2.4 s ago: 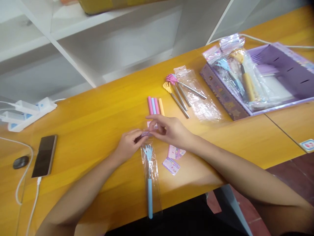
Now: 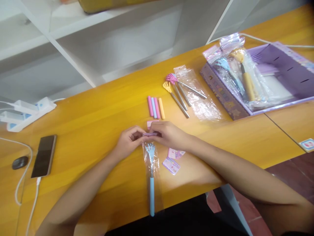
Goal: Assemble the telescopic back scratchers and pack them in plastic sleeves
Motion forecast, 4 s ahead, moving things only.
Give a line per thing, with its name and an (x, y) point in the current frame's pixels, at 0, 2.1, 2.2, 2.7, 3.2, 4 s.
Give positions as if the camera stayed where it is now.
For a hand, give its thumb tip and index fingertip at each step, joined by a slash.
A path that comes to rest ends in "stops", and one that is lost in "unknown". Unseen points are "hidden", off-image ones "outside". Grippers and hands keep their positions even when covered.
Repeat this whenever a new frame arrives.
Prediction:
blue back scratcher in a clear sleeve: (152, 175) hidden (261, 75) stops
pink scratcher claw on a telescopic rod: (187, 87) (187, 87) (187, 87) (184, 87) (154, 91) (155, 87)
left hand: (148, 138)/(146, 136) (135, 128)/(139, 128) (138, 130)/(141, 130) (140, 134)/(144, 133) stops

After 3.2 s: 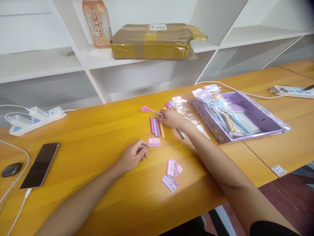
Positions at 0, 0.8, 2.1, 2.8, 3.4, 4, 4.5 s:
pink scratcher claw on a telescopic rod: (158, 113) (159, 110) (167, 114) (170, 116) (169, 120) (164, 122) (162, 124)
pink handle grip: (158, 128) (160, 126) (143, 147) (145, 150) (143, 149) (140, 148) (140, 147)
left hand: (145, 149)/(148, 149) (146, 149)/(148, 149) (148, 148)/(145, 153) (148, 150)/(145, 156) (147, 148)/(144, 156) (147, 146)/(143, 153) (144, 145)/(142, 153)
right hand: (158, 118)/(161, 118) (158, 115)/(163, 119) (157, 107)/(170, 115) (165, 98)/(173, 116) (167, 103)/(171, 121) (166, 94)/(169, 109) (166, 96)/(170, 112)

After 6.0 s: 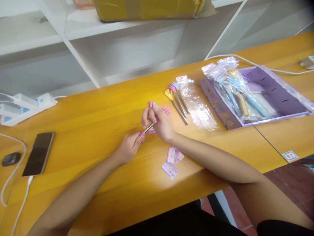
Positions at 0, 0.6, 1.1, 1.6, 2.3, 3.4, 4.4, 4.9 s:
pink scratcher claw on a telescopic rod: (153, 124) (152, 125) (140, 106) (140, 102) (151, 69) (142, 88) (137, 109) (138, 100)
pink handle grip: (139, 138) (140, 138) (126, 126) (118, 110) (59, 97) (90, 101) (125, 112) (114, 105)
left hand: (143, 135)/(140, 144) (144, 135)/(142, 144) (133, 122)/(133, 131) (118, 111)/(117, 115) (54, 98)/(53, 107) (83, 101)/(85, 110) (118, 114)/(119, 121) (107, 107)/(110, 111)
right hand: (155, 102)/(155, 123) (152, 105)/(156, 123) (144, 110)/(141, 92) (152, 94)/(153, 99) (242, 43)/(238, 45) unknown

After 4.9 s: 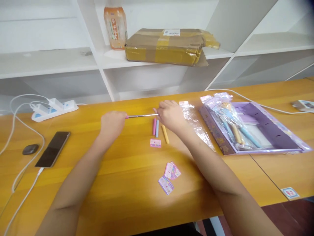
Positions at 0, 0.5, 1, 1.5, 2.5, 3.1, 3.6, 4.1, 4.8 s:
pink scratcher claw on a telescopic rod: (146, 115) (151, 101) (153, 101) (149, 119) (143, 117) (156, 95) (163, 91) (145, 112) (143, 118)
pink handle grip: (126, 117) (91, 105) (94, 106) (134, 122) (128, 120) (86, 103) (93, 105) (129, 117) (131, 120)
left hand: (120, 117)/(121, 121) (87, 107)/(88, 111) (92, 106)/(91, 112) (126, 121)/(127, 126) (124, 120)/(125, 125) (82, 105)/(83, 110) (91, 105)/(91, 111) (121, 118)/(124, 122) (125, 121)/(127, 124)
right hand: (156, 108)/(161, 115) (200, 91)/(204, 101) (201, 95)/(208, 95) (160, 111)/(158, 111) (152, 114)/(150, 119) (217, 90)/(219, 90) (229, 83)/(231, 76) (160, 105)/(157, 105) (151, 120)/(150, 120)

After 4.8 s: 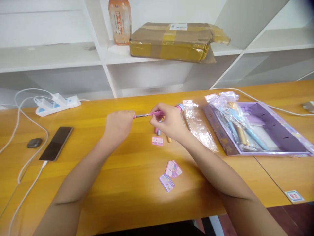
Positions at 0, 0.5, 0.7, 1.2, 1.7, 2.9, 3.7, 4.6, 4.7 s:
pink scratcher claw on a telescopic rod: (146, 115) (150, 111) (149, 110) (152, 100) (159, 93) (140, 114) (130, 107) (136, 110) (136, 111)
pink handle grip: (133, 117) (131, 114) (130, 113) (113, 105) (87, 98) (126, 117) (116, 112) (121, 114) (122, 115)
clear plastic sleeve: (199, 126) (199, 126) (199, 126) (199, 126) (199, 126) (199, 126) (199, 126) (199, 126) (190, 121)
left hand: (127, 117)/(129, 121) (124, 114)/(126, 118) (124, 113)/(125, 117) (108, 106)/(111, 110) (84, 101)/(84, 106) (123, 119)/(121, 126) (118, 114)/(113, 121) (123, 116)/(117, 124) (124, 117)/(119, 124)
right hand: (155, 118)/(153, 118) (163, 113)/(161, 111) (163, 111)/(163, 111) (186, 100)/(187, 98) (222, 94)/(223, 92) (164, 97)/(152, 105) (168, 98)/(153, 105) unknown

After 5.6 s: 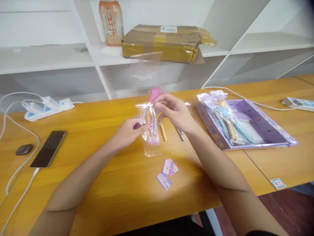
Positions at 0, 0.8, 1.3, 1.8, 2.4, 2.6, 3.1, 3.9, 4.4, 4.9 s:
pink scratcher claw on a telescopic rod: (151, 104) (147, 96) (134, 111) (136, 109) (115, 99) (116, 98) (101, 96) (119, 89) (119, 92) (130, 141)
pink handle grip: (138, 125) (158, 116) (155, 119) (156, 118) (145, 114) (147, 113) (133, 116) (135, 113) (136, 116) (128, 166)
clear plastic sleeve: (148, 105) (77, 66) (62, 78) (94, 90) (87, 87) (88, 86) (103, 97) (119, 91) (117, 92) (130, 149)
left hand: (151, 125)/(147, 131) (111, 92)/(111, 99) (96, 84)/(98, 92) (111, 93)/(114, 96) (101, 85)/(110, 94) (103, 86)/(114, 97) (143, 114)/(147, 120) (146, 118)/(145, 120) (148, 128)/(144, 127) (132, 122)/(130, 126)
right hand: (153, 105)/(155, 106) (154, 111)/(153, 110) (148, 119)/(148, 120) (149, 117)/(149, 118) (155, 127)/(151, 118) (157, 126)/(154, 117) (142, 132)/(156, 121) (146, 123)/(147, 122) (144, 119)/(145, 116) (140, 157)/(142, 154)

